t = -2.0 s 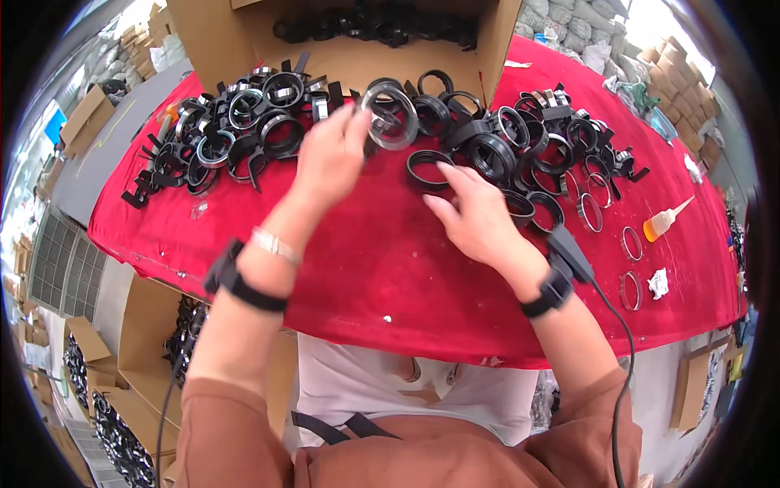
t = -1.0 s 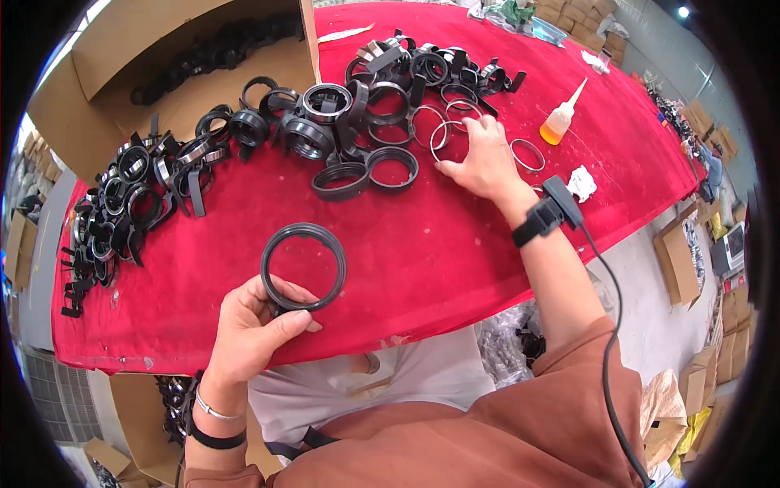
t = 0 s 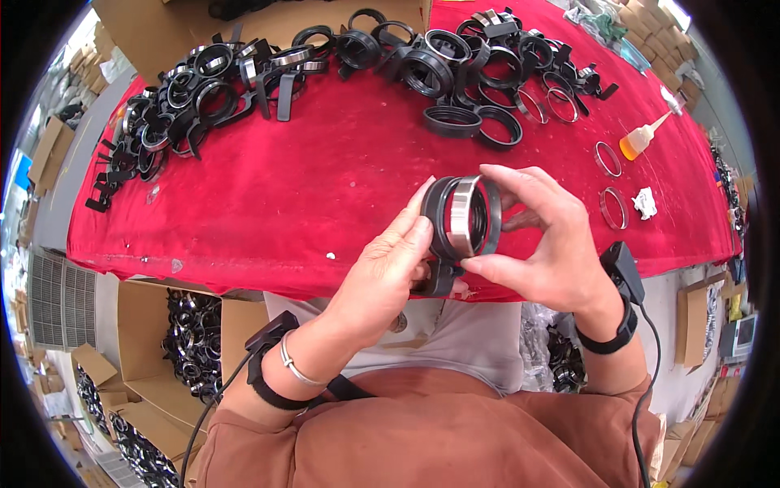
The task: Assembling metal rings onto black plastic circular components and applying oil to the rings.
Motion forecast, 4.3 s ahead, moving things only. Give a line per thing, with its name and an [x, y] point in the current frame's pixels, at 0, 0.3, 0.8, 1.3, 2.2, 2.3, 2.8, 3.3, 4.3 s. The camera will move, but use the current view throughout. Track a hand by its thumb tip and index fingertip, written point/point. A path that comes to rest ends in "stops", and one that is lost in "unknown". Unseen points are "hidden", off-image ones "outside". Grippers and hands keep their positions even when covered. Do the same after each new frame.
black plastic ring holder: [448, 220] [455, 221] [427, 204] [316, 30] [329, 36] stops
silver metal ring: [473, 217] [452, 217] [427, 209] [319, 29] [334, 36] stops
black plastic ring holder: [427, 73] [427, 73] [427, 73] [427, 73] [411, 176] [422, 200] [441, 256] [449, 247] [443, 220]
silver metal ring: [531, 106] [531, 106] [531, 106] [531, 106] [531, 106] [530, 107] [539, 169] [545, 175] [427, 215]
left hand: [423, 214]/[430, 183] [441, 231]/[440, 187] [380, 192]/[407, 198] [292, 8]/outside [395, 182]/[386, 187] [404, 214]/[394, 211] [414, 270]/[421, 267] [406, 226]/[439, 227] [428, 233]/[416, 182]
right hand: [482, 258]/[490, 170] [460, 265]/[476, 177] [468, 199]/[456, 207] [508, 86]/[510, 79] [550, 123]/[560, 100] [535, 124]/[545, 85] [555, 141]/[539, 161] [546, 186]/[551, 147] [450, 264]/[452, 171]

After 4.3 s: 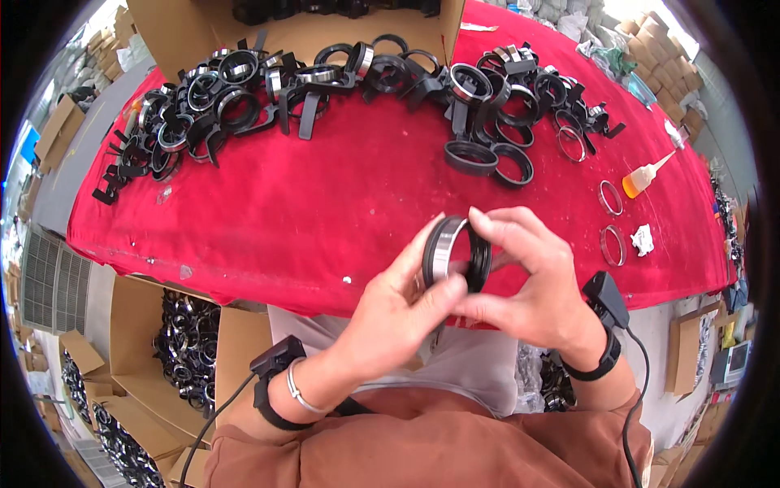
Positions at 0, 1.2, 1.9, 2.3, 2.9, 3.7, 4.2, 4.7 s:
black plastic holder with metal ring: [317, 74] [317, 74] [280, 71] [285, 73] [301, 71] [297, 73] [307, 56] hidden
black plastic ring holder: [457, 254] [322, 101] [279, 110] [285, 113] hidden hidden hidden hidden
silver metal ring: [448, 251] [309, 94] [270, 104] [272, 103] hidden hidden hidden hidden
black plastic ring holder: hidden hidden hidden hidden hidden hidden [354, 157] [375, 170]
black plastic ring holder: hidden hidden hidden [343, 37] [370, 56] [362, 30] [396, 194] [430, 239]
black plastic ring holder: hidden hidden hidden hidden hidden [353, 27] [363, 199] [393, 213]
left hand: [448, 269]/[437, 217] [336, 127]/[321, 100] [285, 135]/[280, 91] [292, 135]/[285, 90] [321, 129]/[299, 91] [327, 124]/[306, 93] [327, 93]/[305, 61] [404, 62]/[391, 45]
right hand: [464, 296]/[473, 212] [393, 61]/[409, 51] [371, 100]/[380, 98] [337, 41]/[354, 42] [375, 58]/[380, 49] [368, 22]/[374, 18] [383, 190]/[396, 168] [434, 234]/[413, 189]

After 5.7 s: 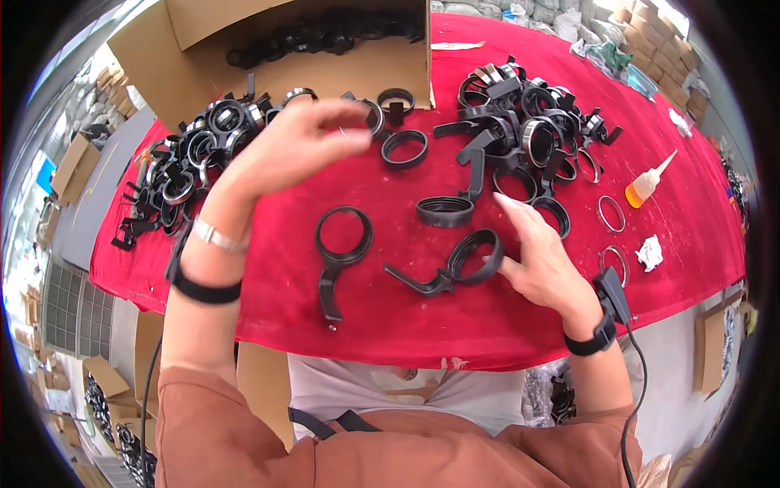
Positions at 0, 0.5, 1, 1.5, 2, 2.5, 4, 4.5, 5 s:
black plastic ring holder: [344, 234] [328, 228] [302, 235] [415, 371] [456, 368] [488, 366] [463, 362] [363, 193] [321, 161]
silver metal ring: [613, 265] [613, 265] [609, 263] [609, 275] [608, 283] [590, 289] [462, 356] [361, 182] [321, 161]
black plastic ring holder: [475, 256] [475, 256] [475, 256] [475, 256] [475, 256] [475, 256] [475, 256] [475, 256] [491, 298]
left hand: [362, 146]/[361, 119] [340, 272]/[310, 231] [305, 277]/[301, 259] [405, 418]/[404, 399] [443, 408]/[453, 383] [472, 386]/[486, 345] [437, 378]/[451, 350] [345, 216]/[346, 212] [454, 324]/[473, 280]
right hand: [504, 251]/[499, 197] [517, 301]/[526, 257] [600, 281]/[640, 262] [603, 292]/[627, 261] [590, 307]/[626, 261] [596, 320]/[601, 265] [508, 305]/[481, 314] [496, 233]/[485, 226] [492, 330]/[497, 313]

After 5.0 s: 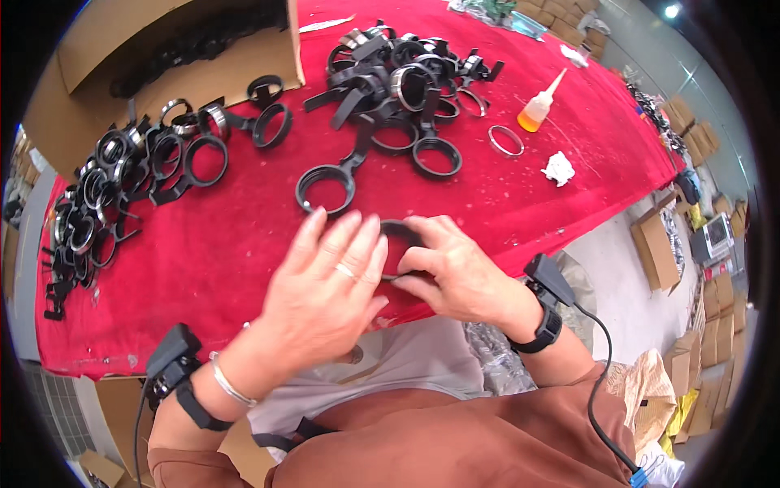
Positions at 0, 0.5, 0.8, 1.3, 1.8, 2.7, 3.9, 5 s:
black plastic ring holder: [396, 250] [383, 282] [350, 266] [363, 272] [378, 286] [380, 274] [172, 177] [160, 190]
silver metal ring: [506, 140] [500, 135] [495, 155] [502, 175] [486, 199] [416, 266] [171, 177] [160, 190]
black plastic ring holder: [271, 126] [271, 126] [271, 126] [271, 126] [271, 126] [271, 126] [271, 126] [278, 210]
left hand: [364, 287]/[366, 234] [379, 327]/[374, 300] [343, 304]/[363, 290] [345, 300]/[357, 271] [356, 311]/[369, 285] [343, 278]/[354, 237] [173, 183]/[161, 161] [285, 239]/[273, 228]
right hand: [409, 282]/[408, 264] [487, 150]/[517, 135] [503, 175]/[503, 130] [496, 206]/[515, 142] [470, 199]/[506, 186] [432, 303]/[424, 211] [303, 123]/[296, 99] [474, 116]/[498, 103]

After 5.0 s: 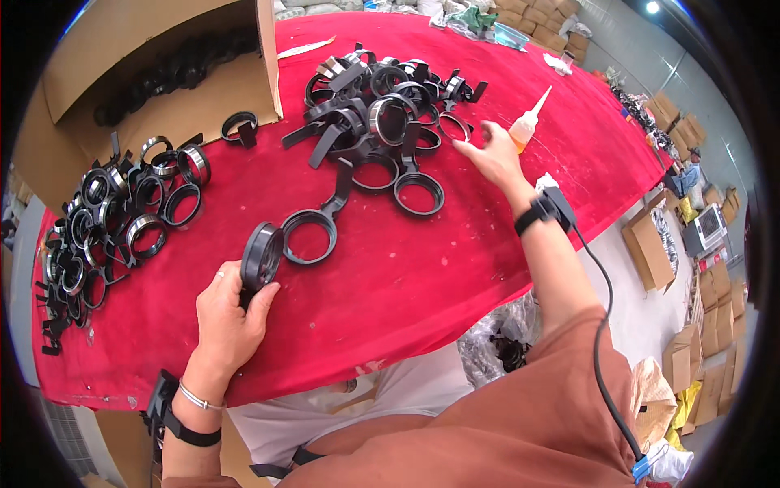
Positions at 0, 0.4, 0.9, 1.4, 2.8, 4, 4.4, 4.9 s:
black plastic ring holder: [262, 256] [244, 272] [240, 271] [360, 317] [408, 303] hidden hidden hidden
silver metal ring: [453, 128] [454, 137] [492, 188] [482, 231] [393, 330] hidden hidden hidden
black plastic ring holder: [239, 127] [239, 127] [239, 127] [239, 127] [239, 127] [239, 132] [285, 144] [328, 175]
left hand: [270, 288]/[257, 277] [260, 297]/[252, 291] [258, 295]/[252, 288] [300, 307]/[352, 285] [365, 328]/[372, 283] [238, 115]/[228, 112] [280, 178]/[275, 173] [371, 202]/[353, 206]
right hand: [456, 144]/[480, 129] [451, 155]/[461, 117] [483, 211]/[499, 163] [505, 249]/[487, 199] [434, 223]/[397, 257] [517, 294]/[511, 297] [533, 319]/[526, 325] [534, 322]/[526, 329]

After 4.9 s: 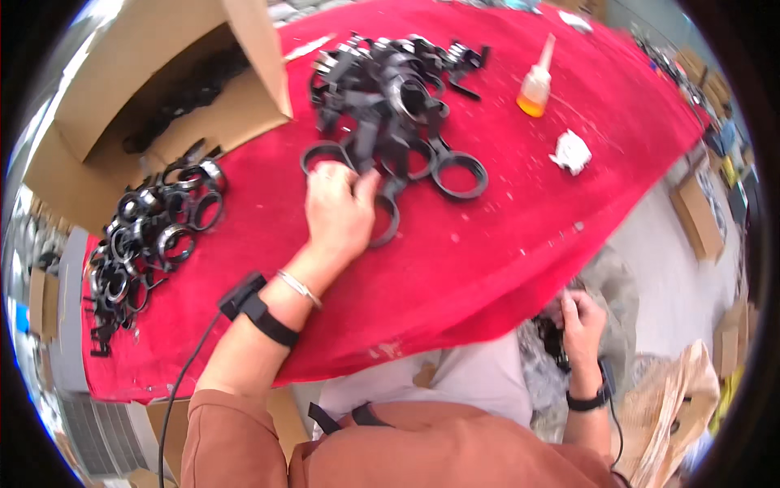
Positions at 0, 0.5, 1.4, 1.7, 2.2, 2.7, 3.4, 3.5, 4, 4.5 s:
bunch of silver metal rings: hidden hidden [528, 322] [557, 345] [605, 220] [474, 130] [482, 115] [492, 111] [478, 116] [488, 118]
left hand: [371, 180]/[354, 187] [300, 196]/[298, 182] [364, 320]/[378, 309] [389, 328]/[406, 318] [462, 314]/[467, 288] [422, 202]/[421, 182] [481, 190]/[463, 175] [482, 192]/[461, 178] [490, 186]/[481, 165] [499, 193]/[491, 177]
right hand: [566, 293]/[558, 301] [559, 338]/[557, 339] [532, 330]/[543, 320] [566, 347]/[570, 341] [611, 245]/[605, 225] [498, 112]/[507, 99] [501, 145]/[500, 137] [512, 141]/[509, 132] [458, 106]/[467, 103] [513, 89]/[508, 74]

